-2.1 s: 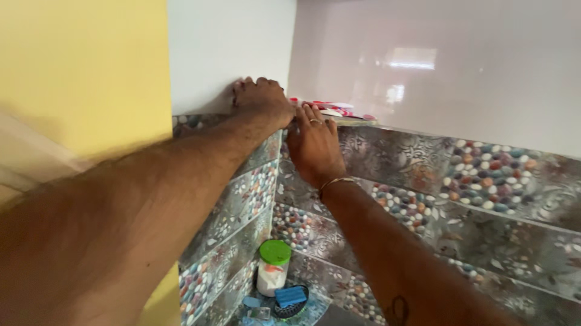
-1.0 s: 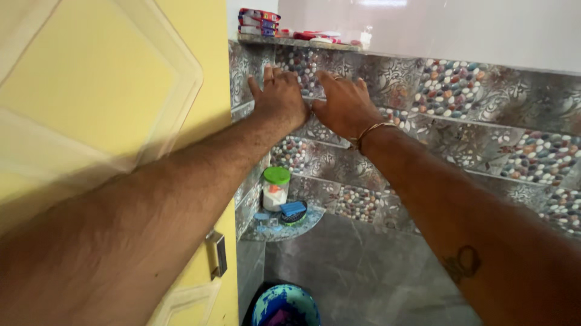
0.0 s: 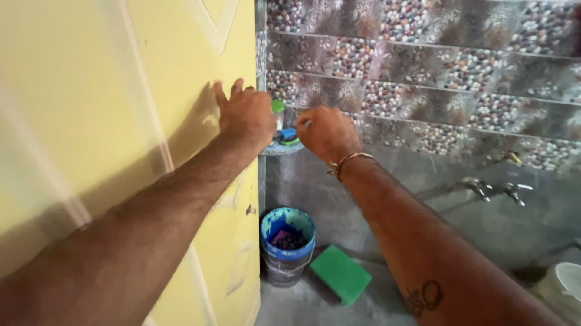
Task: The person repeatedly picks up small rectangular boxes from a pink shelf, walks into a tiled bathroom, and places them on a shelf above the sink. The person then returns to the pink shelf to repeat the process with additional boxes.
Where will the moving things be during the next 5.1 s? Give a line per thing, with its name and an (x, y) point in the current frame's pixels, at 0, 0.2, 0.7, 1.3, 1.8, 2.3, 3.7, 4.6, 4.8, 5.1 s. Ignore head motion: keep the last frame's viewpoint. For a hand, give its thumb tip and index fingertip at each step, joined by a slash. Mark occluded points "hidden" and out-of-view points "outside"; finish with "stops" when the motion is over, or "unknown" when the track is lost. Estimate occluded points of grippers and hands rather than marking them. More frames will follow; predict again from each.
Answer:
left hand: (270, 116)/(265, 108) (253, 142)/(255, 131) (247, 192)/(246, 182) (236, 283)/(240, 270) outside outside outside outside outside outside
right hand: (303, 124)/(299, 123) (303, 137)/(299, 136) (299, 186)/(297, 178) (307, 299)/(303, 274) outside outside outside outside outside outside

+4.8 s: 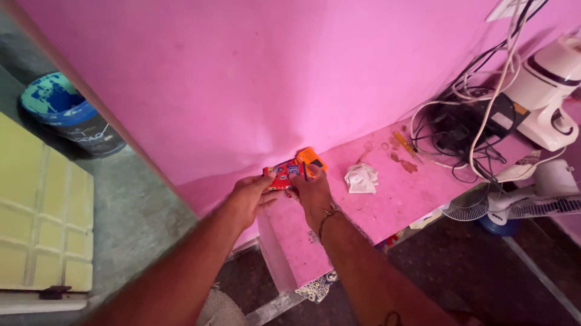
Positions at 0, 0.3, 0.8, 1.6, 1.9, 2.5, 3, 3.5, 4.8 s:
red soap bar packet: (283, 175) (266, 181) (205, 195) outside outside hidden outside outside outside
left hand: (272, 173)/(275, 179) (264, 180)/(272, 184) (206, 192)/(209, 190) outside outside unknown
right hand: (293, 175)/(305, 166) (278, 178)/(282, 169) (235, 188)/(233, 181) outside outside unknown

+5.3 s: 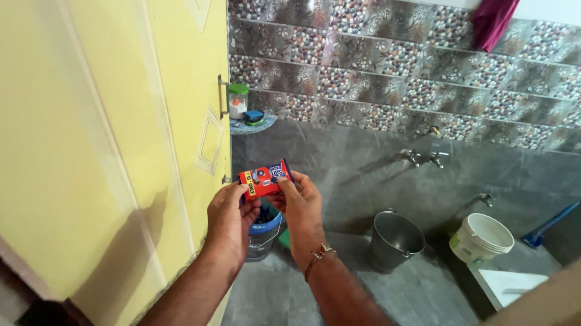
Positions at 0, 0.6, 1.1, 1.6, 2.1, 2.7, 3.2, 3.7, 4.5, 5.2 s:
red soap bar packet: (265, 180) (276, 131) (273, 92) (265, 63) (252, 36) (235, 3) outside outside outside outside
left hand: (240, 185)/(245, 183) (260, 126)/(262, 135) (258, 88)/(261, 98) (252, 60)/(255, 68) (244, 30)/(248, 41) (226, 0)/(227, 10) outside outside outside outside
right hand: (282, 178)/(281, 172) (287, 122)/(291, 126) (281, 85)/(286, 86) (271, 62)/(274, 55) (259, 44)/(255, 28) (246, 7)/outside outside outside outside outside

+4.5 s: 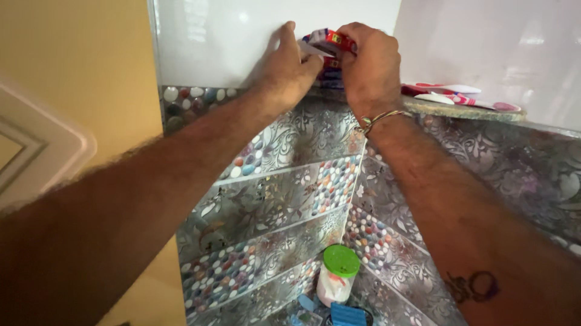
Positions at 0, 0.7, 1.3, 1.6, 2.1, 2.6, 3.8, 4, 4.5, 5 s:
red soap bar packet: (330, 42) (337, 44) (343, 51) (337, 58) (327, 54) (340, 56) (337, 53) (342, 59) (336, 54) (325, 45)
left hand: (315, 59)/(285, 23) (324, 60)/(304, 58) (329, 50)/(317, 56) (332, 52)/(320, 55) (338, 60)/(310, 60) (335, 47)/(345, 66) (342, 32)/(351, 48) (338, 44)/(323, 50) (328, 52)/(319, 43) (324, 51)/(318, 56)
right hand: (346, 49)/(339, 31) (348, 52)/(352, 41) (331, 54)/(347, 53) (342, 45)/(346, 48) (347, 55)/(338, 57) (345, 45)/(337, 56) (346, 45)/(339, 61) (343, 35)/(336, 57) (354, 34)/(359, 38) (335, 44)/(329, 51)

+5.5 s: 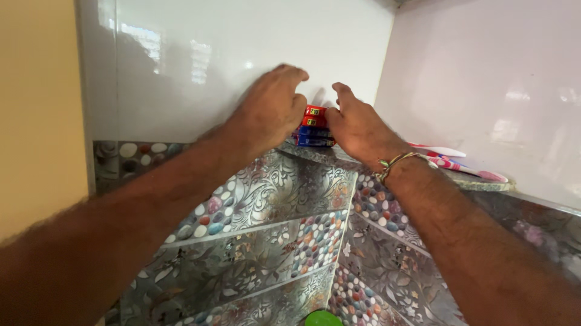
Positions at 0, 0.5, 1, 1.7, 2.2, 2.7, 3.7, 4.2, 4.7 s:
red soap bar packet: (315, 111) (314, 109) (310, 110) (313, 111) (307, 108) (318, 108) (327, 113) (315, 116) (301, 119)
left hand: (301, 96)/(304, 80) (293, 121)/(303, 115) (288, 121)/(297, 99) (293, 126)/(289, 92) (298, 120)/(278, 98) (295, 125)/(297, 97) (320, 123)/(309, 125) (335, 147)/(334, 127) (347, 213)/(343, 155)
right hand: (331, 110)/(340, 84) (336, 120)/(324, 105) (337, 116)/(333, 89) (339, 126)/(340, 96) (333, 123)/(335, 90) (338, 121)/(325, 96) (355, 103)/(349, 80) (344, 155)/(347, 119) (366, 256)/(382, 211)

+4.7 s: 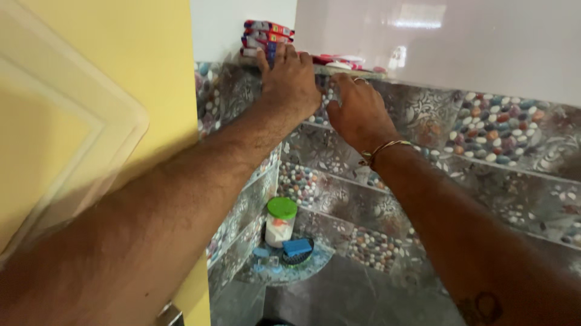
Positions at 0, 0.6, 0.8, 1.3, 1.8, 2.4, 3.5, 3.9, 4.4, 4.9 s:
left hand: (311, 91)/(299, 54) (311, 187)/(301, 149) (303, 210)/(293, 167) (289, 309)/(280, 305) outside unknown
right hand: (334, 104)/(336, 79) (336, 191)/(339, 170) (338, 212)/(342, 188) (347, 325)/(341, 313) outside unknown

